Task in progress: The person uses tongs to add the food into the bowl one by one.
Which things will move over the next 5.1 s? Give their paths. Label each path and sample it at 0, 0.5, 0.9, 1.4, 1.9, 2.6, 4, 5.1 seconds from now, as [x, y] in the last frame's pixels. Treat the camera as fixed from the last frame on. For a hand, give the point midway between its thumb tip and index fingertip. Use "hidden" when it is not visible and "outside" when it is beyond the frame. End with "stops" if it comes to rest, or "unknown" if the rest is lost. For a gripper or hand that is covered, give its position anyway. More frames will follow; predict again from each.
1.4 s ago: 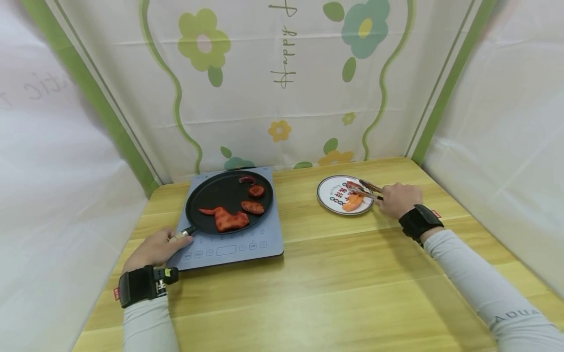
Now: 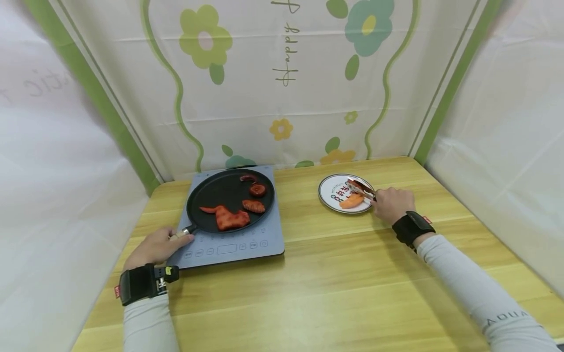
metal kitchen tongs: [364, 191] [366, 190] [366, 190] [365, 189] [362, 189] [358, 189] [347, 187] [336, 188]
small oval red-brown meat piece: [355, 185] [356, 182] [354, 181] [352, 178] [349, 178] [344, 178] [332, 175] [320, 175]
right hand: [381, 206] [381, 204] [381, 204] [377, 203] [374, 204] [371, 206] [360, 202] [347, 205]

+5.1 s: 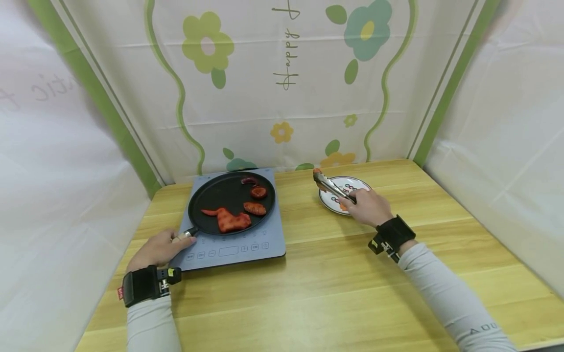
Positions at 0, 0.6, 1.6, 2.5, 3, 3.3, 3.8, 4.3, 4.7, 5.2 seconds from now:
metal kitchen tongs: [336, 190] [328, 189] [315, 188] [296, 190] [288, 191] [283, 192] [275, 193] [269, 193] [263, 192] [259, 192]
small oval red-brown meat piece: [320, 177] [312, 178] [299, 179] [278, 179] [270, 182] [265, 182] [256, 182] [249, 184] [245, 184] [242, 184]
right hand: [347, 206] [341, 205] [327, 205] [307, 206] [301, 208] [296, 208] [288, 209] [283, 208] [277, 207] [274, 205]

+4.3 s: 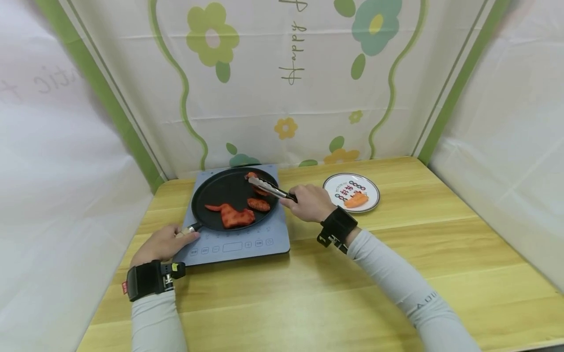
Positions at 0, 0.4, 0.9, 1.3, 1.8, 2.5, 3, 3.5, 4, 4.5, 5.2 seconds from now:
metal kitchen tongs: [273, 190] [267, 189] [264, 188] [259, 187] [257, 188] [253, 188] [249, 189] [250, 190] [257, 192] [264, 200] [288, 210]
small oval red-brown meat piece: [254, 180] [249, 180] [247, 181] [244, 182] [242, 185] [240, 186] [238, 188] [238, 192] stops
right hand: [288, 205] [282, 204] [279, 202] [276, 201] [272, 202] [268, 201] [262, 201] [263, 204] [272, 206] [281, 213] [304, 226]

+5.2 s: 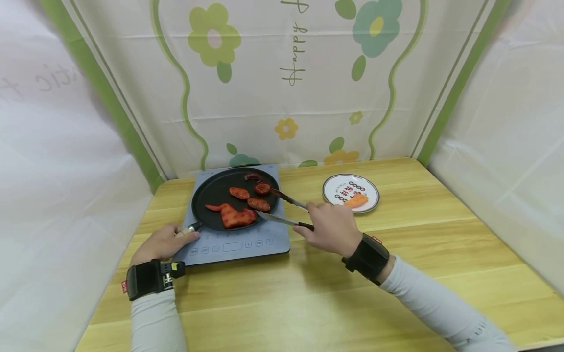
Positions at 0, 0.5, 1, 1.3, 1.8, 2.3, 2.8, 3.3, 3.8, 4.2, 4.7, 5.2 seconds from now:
metal kitchen tongs: [288, 210] [309, 216] [328, 222] [341, 220] [352, 220] [369, 214] [380, 202] [376, 199] [368, 199] [365, 196] stops
orange salmon slice: [355, 201] [355, 201] [355, 201] [355, 201] [355, 201] [355, 201] [355, 201] [352, 199] [352, 196] [355, 191] stops
right hand: [304, 226] [327, 233] [345, 239] [355, 235] [370, 238] [385, 229] [398, 214] [392, 205] [383, 207] stops

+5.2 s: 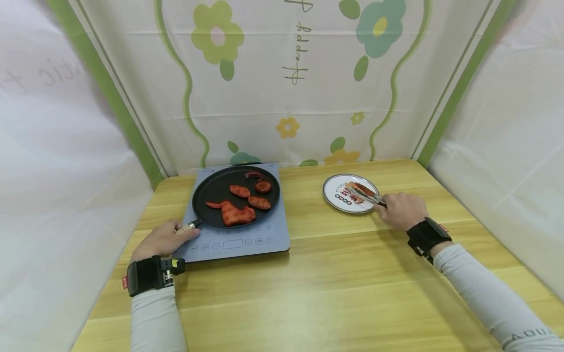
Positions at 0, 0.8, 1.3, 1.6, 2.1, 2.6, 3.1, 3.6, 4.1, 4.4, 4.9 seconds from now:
metal kitchen tongs: [367, 195] [367, 190] [366, 188] [366, 186] [364, 185] [363, 185] [361, 184] [357, 183] [355, 179] [353, 179] [349, 178]
orange salmon slice: [357, 189] [357, 183] [356, 181] [356, 181] [353, 179] [352, 178] [350, 178] [347, 176] [343, 173] [340, 173] [335, 172]
right hand: [385, 210] [385, 206] [384, 204] [384, 202] [382, 200] [380, 200] [378, 199] [374, 196] [372, 194] [370, 192] [365, 192]

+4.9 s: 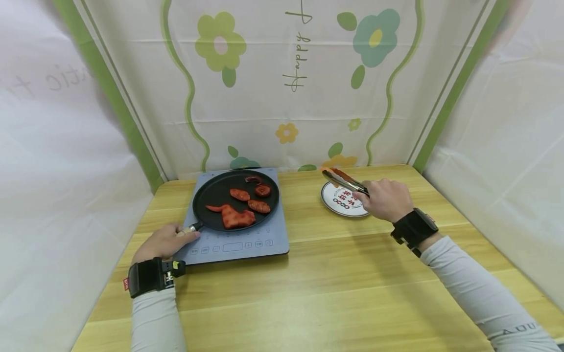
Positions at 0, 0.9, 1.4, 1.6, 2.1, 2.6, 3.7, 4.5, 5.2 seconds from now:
metal kitchen tongs: [346, 182] [339, 181] [335, 183] [334, 183] [328, 183] [321, 184] [305, 184] [293, 185] [279, 186]
orange salmon slice: [333, 176] [325, 175] [321, 176] [319, 176] [314, 176] [306, 177] [290, 178] [279, 178] [264, 181]
right hand: [363, 196] [354, 194] [350, 195] [348, 195] [343, 195] [336, 196] [320, 196] [309, 198] [295, 199]

